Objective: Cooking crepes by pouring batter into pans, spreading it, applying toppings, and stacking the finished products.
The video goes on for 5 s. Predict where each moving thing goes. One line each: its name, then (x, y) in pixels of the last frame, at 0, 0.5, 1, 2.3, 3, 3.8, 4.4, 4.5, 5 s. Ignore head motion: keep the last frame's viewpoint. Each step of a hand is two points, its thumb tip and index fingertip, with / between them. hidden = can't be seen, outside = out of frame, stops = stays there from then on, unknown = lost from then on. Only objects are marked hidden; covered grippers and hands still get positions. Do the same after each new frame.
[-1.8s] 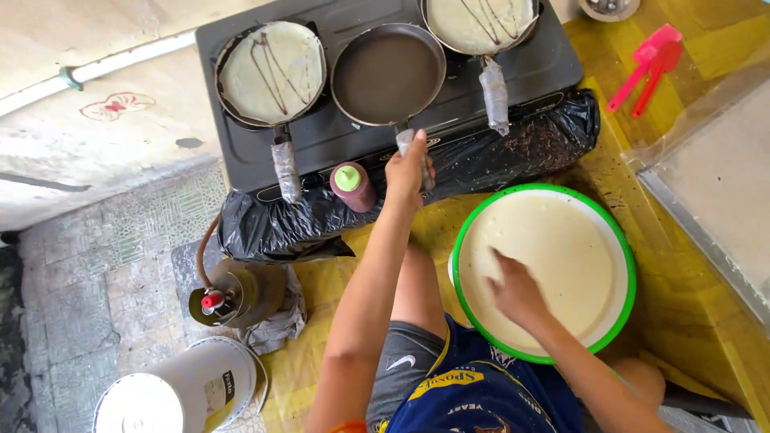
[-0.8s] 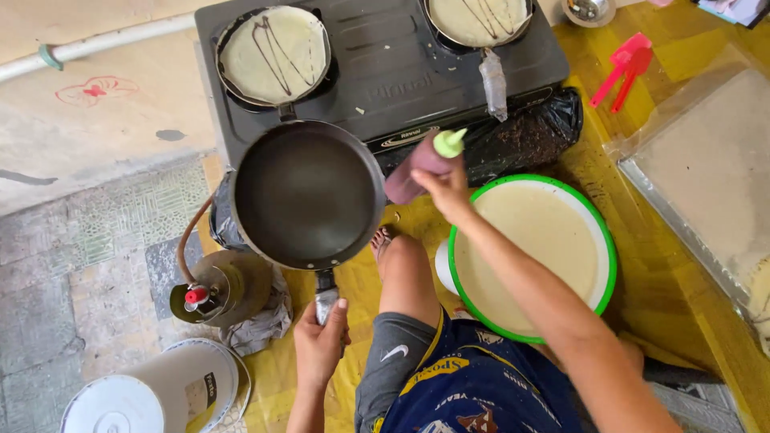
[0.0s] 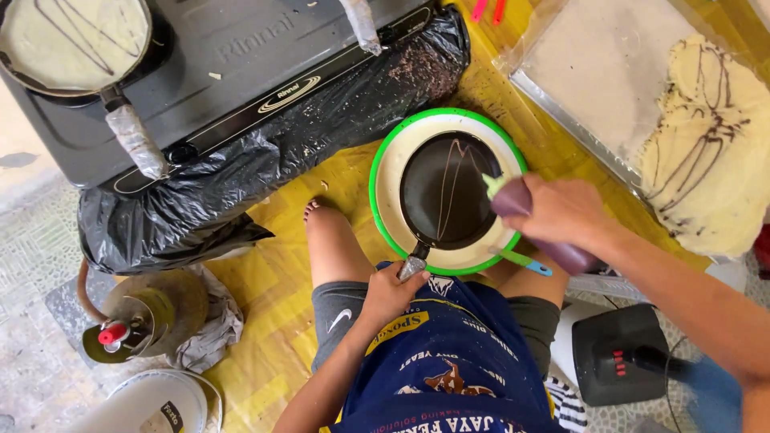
black crepe pan with wrapped handle: (451, 190) (216, 162) (248, 159) (450, 159) (450, 136) (517, 182) (488, 175) stops
sauce squeeze bottle with green cap: (539, 220) (354, 105) hidden (289, 117) stops
white ladle with green handle: (503, 254) (503, 254) (503, 254) (514, 190) (535, 176) (575, 188) (591, 195) (571, 211) (529, 246)
left hand: (423, 272)/(411, 273) (282, 279)/(277, 285) (307, 286)/(304, 278) (408, 216)/(395, 232) (430, 231)/(433, 238) (454, 244)/(439, 253) (437, 247)/(410, 247) (423, 238)/(395, 233) (418, 235)/(400, 228)
right hand: (502, 226)/(525, 190) (337, 137)/(355, 88) (359, 167)/(369, 129) (579, 239)/(576, 212) (620, 236)/(602, 209) (605, 248)/(614, 221) (616, 253)/(625, 233) (603, 261)/(603, 236) (555, 269)/(546, 253)

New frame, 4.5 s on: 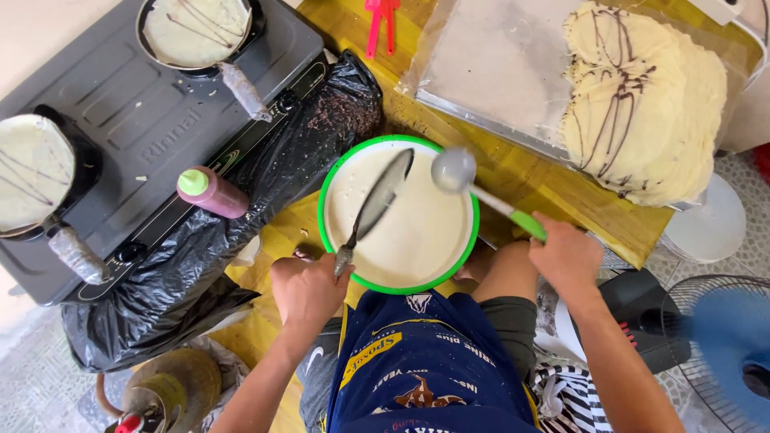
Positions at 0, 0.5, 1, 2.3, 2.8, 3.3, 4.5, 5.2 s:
black crepe pan with wrapped handle: (384, 195) (390, 195) (363, 192) (17, 170) hidden hidden (13, 180) (13, 180)
black crepe pan with wrapped handle: (22, 174) (22, 174) (22, 174) (399, 129) (664, 12) outside (172, 252) (426, 217)
sauce squeeze bottle with green cap: (213, 192) (213, 192) (213, 192) (213, 192) (213, 192) (213, 192) (278, 185) (496, 231)
white ladle with green handle: (493, 202) (475, 243) (466, 251) stops
left hand: (351, 267)/(327, 269) (350, 265)/(330, 263) (361, 263)/(356, 279) (60, 231)/(84, 238) unknown
right hand: (535, 241)/(531, 217) (507, 259)/(497, 245) (486, 269)/(477, 242) (471, 226)/(440, 205) (648, 127)/(680, 89) (674, 82)/(699, 29) (264, 206)/(288, 161) (480, 260)/(492, 220)

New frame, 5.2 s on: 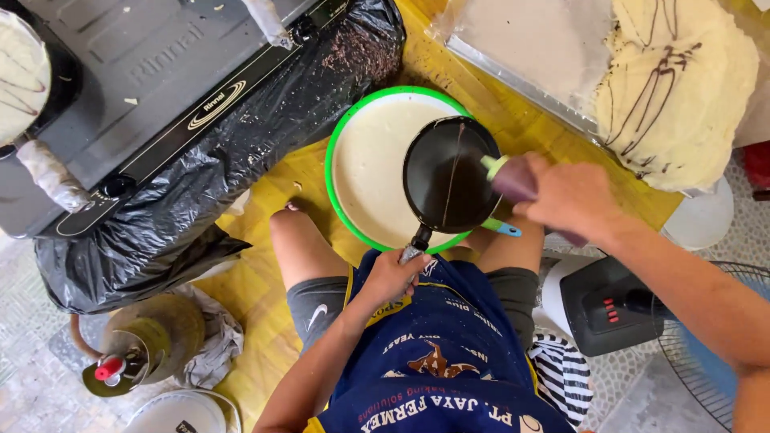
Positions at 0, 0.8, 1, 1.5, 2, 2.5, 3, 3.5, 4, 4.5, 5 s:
black crepe pan with wrapped handle: (452, 174) (56, 223) (37, 245) (344, 154) (382, 144) (388, 135) (372, 137) (424, 128) (446, 157) (462, 152) (461, 141)
sauce squeeze bottle with green cap: (532, 195) (251, 117) (226, 113) (233, 120) stops
white ladle with green handle: (488, 224) (488, 224) (488, 224) (478, 218) (524, 165) (463, 160) (465, 122) (471, 151) (504, 145) (521, 132) (501, 138)
left hand: (425, 258)/(419, 273) (205, 302)/(216, 312) (207, 316)/(228, 332) (340, 254)/(331, 278) (346, 218)/(320, 223) (359, 197)/(353, 217) (356, 216)/(368, 235) (395, 199)/(397, 222) (406, 225)/(395, 238) (431, 248)/(429, 258) (422, 245)/(411, 253)
right hand: (512, 223)/(525, 184) (254, 151)/(264, 99) (228, 155)/(242, 96) (495, 226)/(499, 222) (564, 184)/(567, 180) (520, 196)/(510, 171) (527, 166)/(515, 142) (539, 200)/(527, 175) (542, 200)/(546, 171) (582, 187)/(568, 159) (580, 195)/(555, 168)

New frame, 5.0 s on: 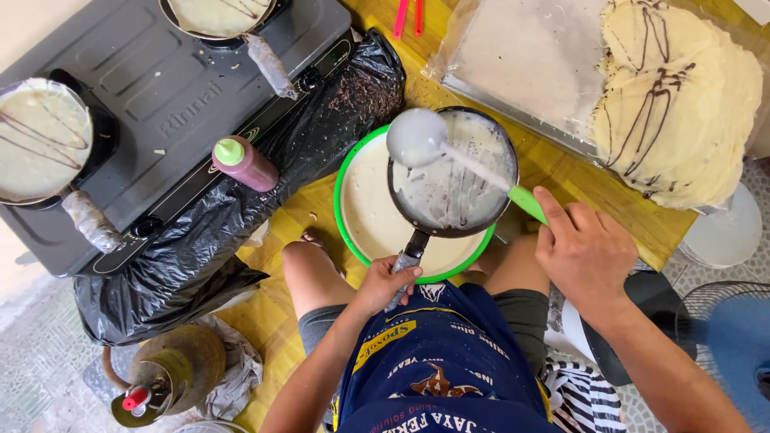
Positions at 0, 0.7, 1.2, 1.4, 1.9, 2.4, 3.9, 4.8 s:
black crepe pan with wrapped handle: (452, 171) (451, 182) (445, 186) (439, 183) (395, 177) (399, 171) outside outside
black crepe pan with wrapped handle: (219, 8) (219, 8) (219, 8) (219, 8) (219, 8) (219, 8) (502, 49) outside
white ladle with green handle: (480, 170) (530, 165) (506, 162) (489, 172) (501, 218) (488, 239) (496, 239) (496, 239)
left hand: (421, 271)/(411, 279) (410, 270)/(400, 281) (408, 265)/(403, 277) (403, 264)/(398, 276) (355, 261)/(331, 261) (368, 250)/(345, 256) (233, 46)/(256, 55) (400, 236)/(401, 263)
right hand: (565, 218)/(537, 194) (594, 229)/(580, 199) (547, 216)/(550, 193) (537, 219)/(539, 197) (540, 246)/(533, 228) (514, 251)/(505, 246) (556, 161)/(523, 150) (712, 101)/(741, 45)

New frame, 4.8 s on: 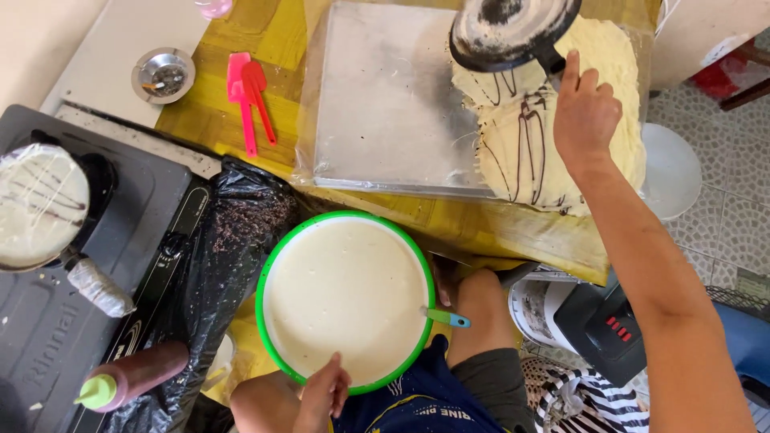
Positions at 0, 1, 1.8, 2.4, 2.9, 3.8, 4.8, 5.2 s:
black crepe pan with wrapped handle: (514, 24) outside (309, 347) outside (132, 384) (501, 307) (275, 337) (283, 319)
sauce squeeze bottle with green cap: (135, 374) (136, 354) (371, 343) (191, 313) (173, 322) (144, 336) stops
white ladle with green handle: (433, 314) (433, 314) (433, 314) (433, 314) (433, 314) hidden (428, 280) (435, 281)
left hand: (335, 353)/(347, 381) outside outside outside outside (453, 425)/outside (302, 430)/outside (283, 401)/(269, 429)
right hand: (576, 111)/(576, 55) (128, 388)/(133, 338) (366, 393)/(371, 335) (180, 345)/(179, 288) (203, 304)/(185, 300) outside (444, 289)/(446, 288) (485, 298)/(475, 277)

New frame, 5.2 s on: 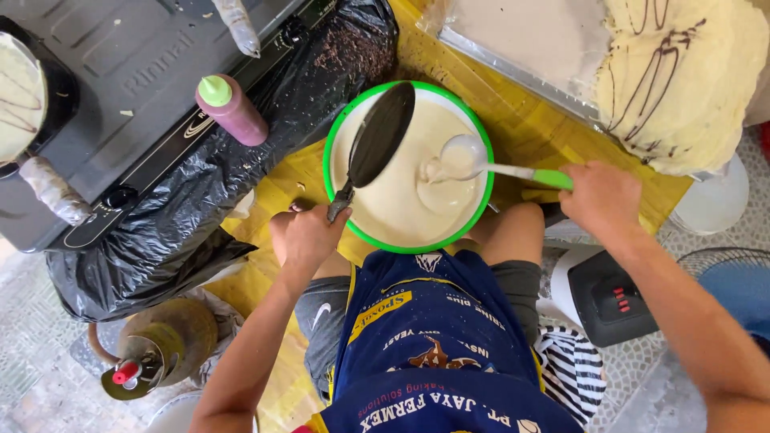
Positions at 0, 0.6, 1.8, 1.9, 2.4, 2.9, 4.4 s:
black crepe pan with wrapped handle: (7, 99) (7, 99) (7, 99) (7, 99) (7, 99) (7, 99) outside
black crepe pan with wrapped handle: (381, 133) (360, 121) (444, 152) (445, 149) (426, 144) (424, 148) (63, 60)
white ladle with green handle: (511, 171) (460, 133) (497, 137) (516, 130) (526, 140) (489, 197) hidden
left hand: (348, 209)/(325, 230) (349, 194)/(349, 219) (405, 228)/(394, 243) (405, 233)/(395, 247) (390, 230)/(379, 242) (363, 223)/(338, 233) (153, 165)/(174, 185)
right hand: (566, 188)/(559, 172) (523, 175)/(514, 153) (538, 193)/(544, 167) (554, 193)/(562, 168) (565, 198)/(576, 176) (524, 221)/(512, 206) (16, 67)/(3, 91)

